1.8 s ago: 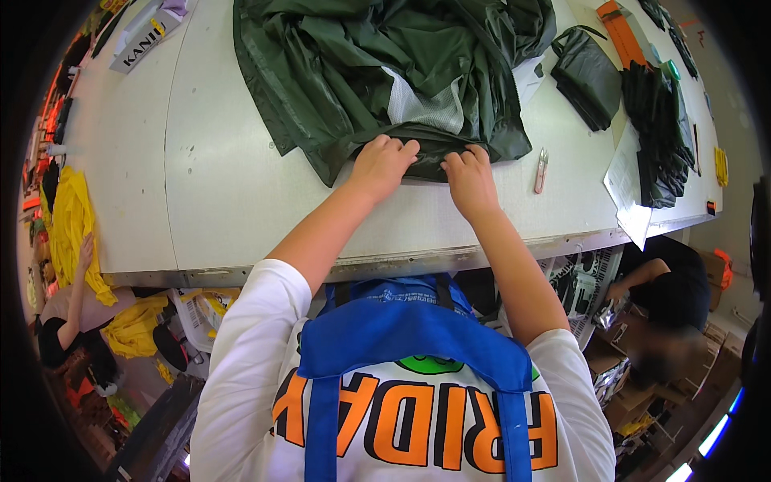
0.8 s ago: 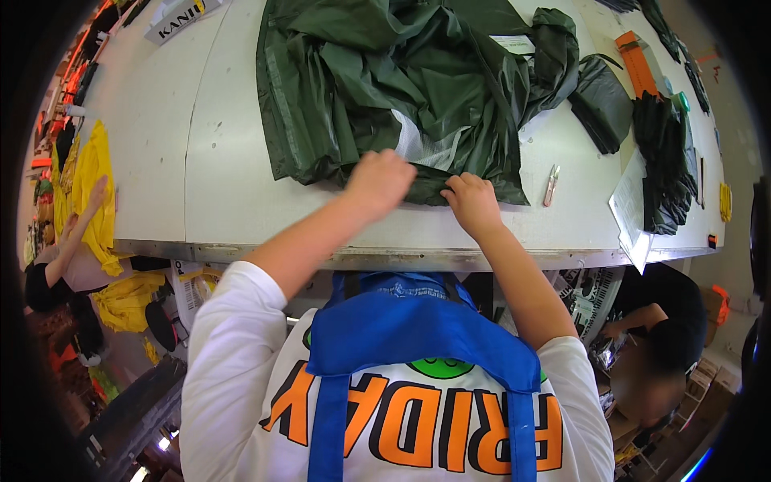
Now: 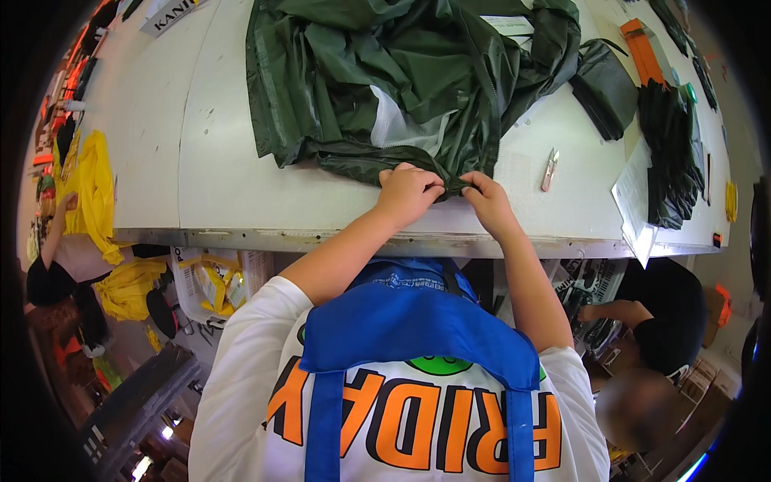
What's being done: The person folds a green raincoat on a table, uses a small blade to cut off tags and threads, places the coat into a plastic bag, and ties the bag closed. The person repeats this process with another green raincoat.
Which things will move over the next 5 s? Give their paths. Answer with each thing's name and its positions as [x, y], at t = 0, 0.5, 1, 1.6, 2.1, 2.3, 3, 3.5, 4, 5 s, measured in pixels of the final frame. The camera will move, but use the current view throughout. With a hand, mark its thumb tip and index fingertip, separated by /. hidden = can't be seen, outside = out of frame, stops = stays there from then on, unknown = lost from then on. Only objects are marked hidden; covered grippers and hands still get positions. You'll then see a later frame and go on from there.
dark green raincoat: [385, 84] [387, 86] [396, 85] [419, 94] [415, 102] [415, 104] [432, 102] [427, 105] [407, 122] [359, 105]
small metal thread snips: [549, 170] [549, 170] [554, 161] [528, 190] [517, 184] [514, 178] [487, 177] [492, 163] [526, 170] [370, 211]
left hand: [441, 192]/[436, 189] [309, 164]/[305, 166] [491, 212]/[513, 197] [480, 223]/[505, 214] [479, 224]/[504, 216] [479, 225]/[503, 216] [428, 186]/[424, 178] [424, 188]/[429, 174] [294, 173]/[277, 156] [335, 177]/[309, 156]
right hand: [461, 194]/[459, 185] [467, 203]/[474, 199] [545, 164]/[564, 160] [533, 194]/[523, 181] [511, 193]/[509, 170] [518, 188]/[515, 168] [477, 190]/[487, 165] [482, 174]/[489, 153] [513, 183]/[512, 172] [370, 220]/[350, 204]

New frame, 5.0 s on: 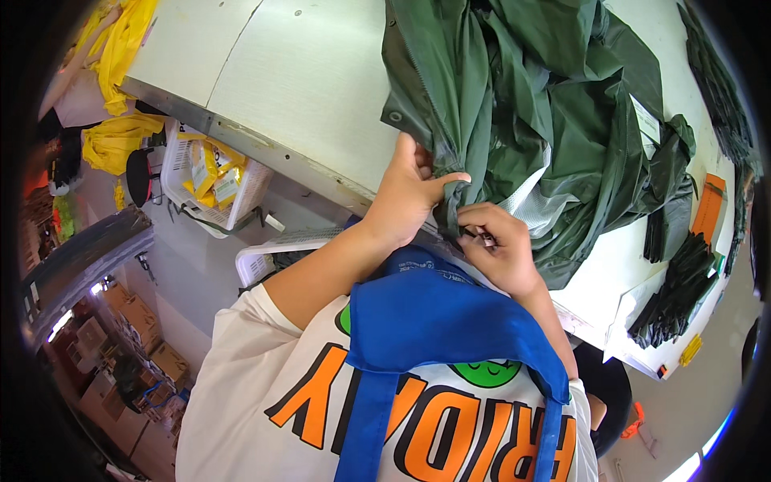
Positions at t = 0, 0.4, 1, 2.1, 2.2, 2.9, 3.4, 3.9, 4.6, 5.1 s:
dark green raincoat: [536, 127] [537, 133] [546, 129] [489, 146] [471, 139] [451, 160] [464, 166] [487, 194] [510, 193] [514, 201]
small metal thread snips: [479, 236] [504, 189] [500, 190] [576, 296] [592, 261] [479, 39] [500, 90] [528, 141] [646, 161] [571, 159]
left hand: [465, 178]/[439, 127] [479, 204]/[452, 128] [482, 217]/[466, 146] [296, 71]/[300, 57] [293, 71]/[304, 56] [304, 84]/[332, 48] [370, 70]/[384, 47] [440, 146]/[444, 53] [463, 152]/[462, 88] [468, 166]/[467, 95]
right hand: [470, 240]/[465, 217] [496, 205]/[509, 178] [492, 202]/[507, 182] [576, 301]/[572, 292] [581, 267]/[576, 253] [441, 50]/[438, 45] [466, 112]/[502, 63] [477, 142]/[489, 83] [623, 174]/[630, 121] [550, 186]/[582, 162]

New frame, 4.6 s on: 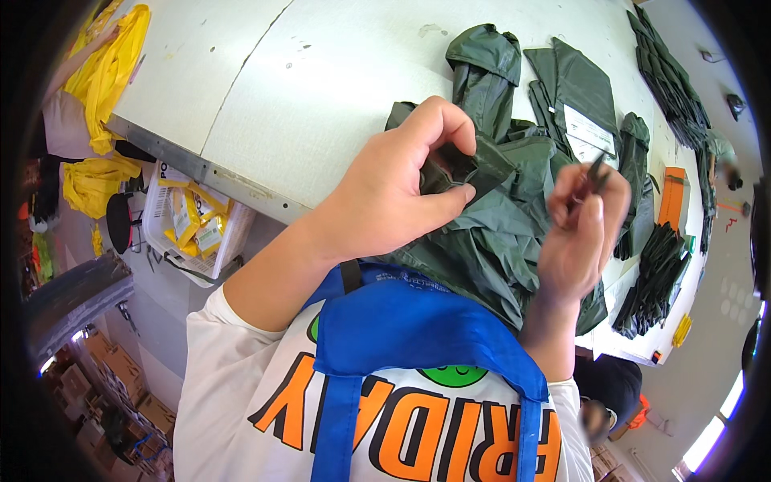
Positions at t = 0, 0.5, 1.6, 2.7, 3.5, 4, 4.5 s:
dark green raincoat: [500, 223] [503, 228] [506, 237] [514, 241] [473, 212] [488, 200] [548, 192]
small metal thread snips: [593, 183] [539, 192] [615, 213] [516, 228] [552, 138] [517, 181] [593, 158]
left hand: [463, 197]/[463, 152] [466, 207]/[466, 156] [459, 228]/[462, 172] [449, 241]/[448, 181] [239, 167]/[243, 138] [484, 53]/[488, 61] [551, 92]/[572, 115]
right hand: [577, 196]/[580, 157] [526, 213]/[547, 193] [577, 219]/[560, 204] [505, 245]/[509, 210] [556, 140]/[550, 132] [520, 189]/[518, 166] [579, 164]/[604, 152]

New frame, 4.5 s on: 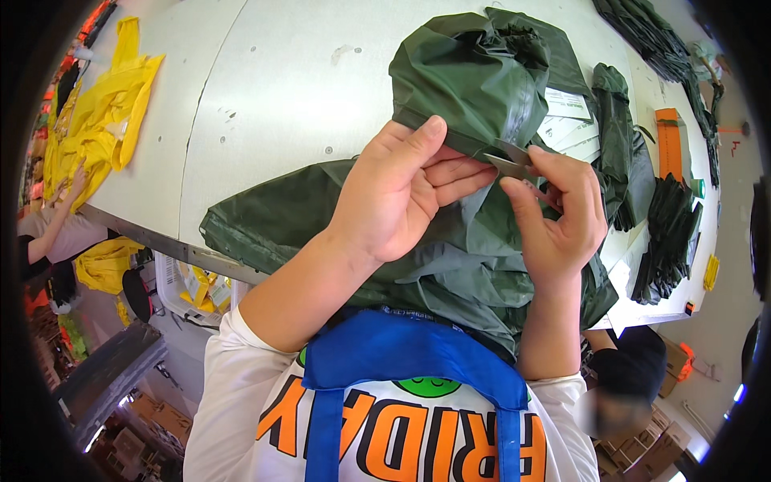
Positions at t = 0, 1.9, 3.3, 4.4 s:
dark green raincoat: [452, 241] [449, 282] [430, 222] [452, 263]
small metal thread snips: [522, 169] [579, 212] [560, 160] [530, 349]
left hand: [427, 112]/[475, 124] [407, 159]/[457, 158] [227, 89]/[199, 65] [450, 196]/[458, 160]
right hand: [505, 181]/[535, 157] [585, 218]/[569, 186] [548, 160]/[560, 149] [530, 353]/[525, 335]

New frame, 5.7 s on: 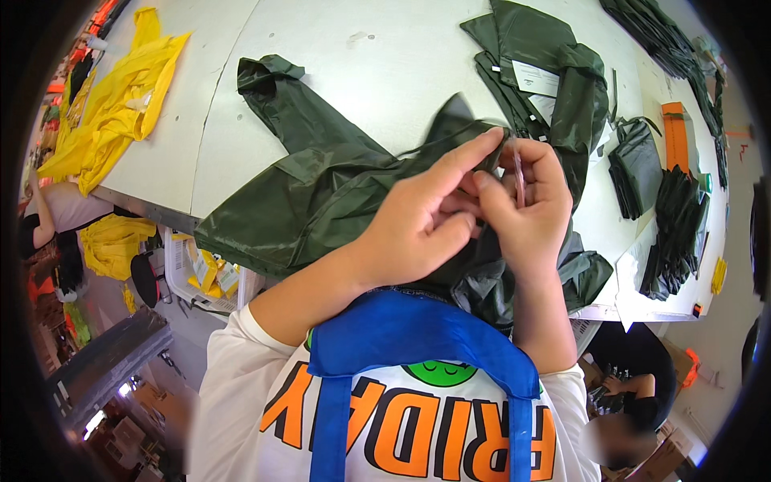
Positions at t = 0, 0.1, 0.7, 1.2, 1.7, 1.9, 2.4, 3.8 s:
dark green raincoat: [404, 217] [413, 223] [425, 234] [440, 224] [438, 211] [436, 215] [424, 222] [440, 227]
small metal thread snips: [519, 177] [523, 170] [528, 181] [603, 131] hidden hidden hidden [565, 238]
left hand: [472, 218]/[480, 140] [465, 181]/[472, 124] [477, 151]/[483, 156] [355, 191]/[366, 194] [439, 110]/[444, 103] [470, 132]/[452, 87] [490, 190]/[504, 136] [516, 180]/[526, 160]
right hand: [478, 177]/[501, 152] [484, 178]/[504, 157] [505, 201]/[531, 168] [593, 122]/[584, 120] [498, 233]/[485, 223] [534, 237]/[517, 226] [570, 166]/[559, 166] [522, 199]/[550, 191]

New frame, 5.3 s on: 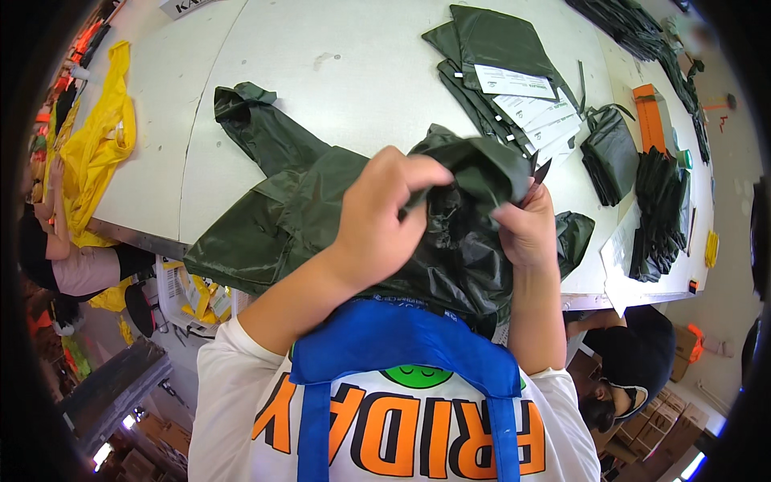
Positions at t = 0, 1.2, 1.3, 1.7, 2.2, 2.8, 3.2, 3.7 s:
dark green raincoat: [398, 229] [322, 250] [322, 251] [358, 229] [299, 244] [330, 234] [307, 232] [291, 258]
small metal thread snips: [536, 176] [299, 183] [314, 184] [596, 22] [489, 77] [330, 199] [332, 205] [281, 149]
left hand: [430, 209]/[437, 191] [289, 206]/[287, 198] [273, 209]/[268, 198] [259, 278]/[223, 267] [222, 212]/[193, 188] [225, 280]/[224, 273] [179, 263]/[178, 260] [228, 221]/[218, 218]
right hand: [491, 193]/[501, 177] [311, 236]/[294, 205] [329, 222]/[321, 197] [591, 1]/[589, 4] [394, 180]/[373, 178] [329, 222]/[324, 219] [333, 223]/[327, 218] [259, 219]/[260, 198]

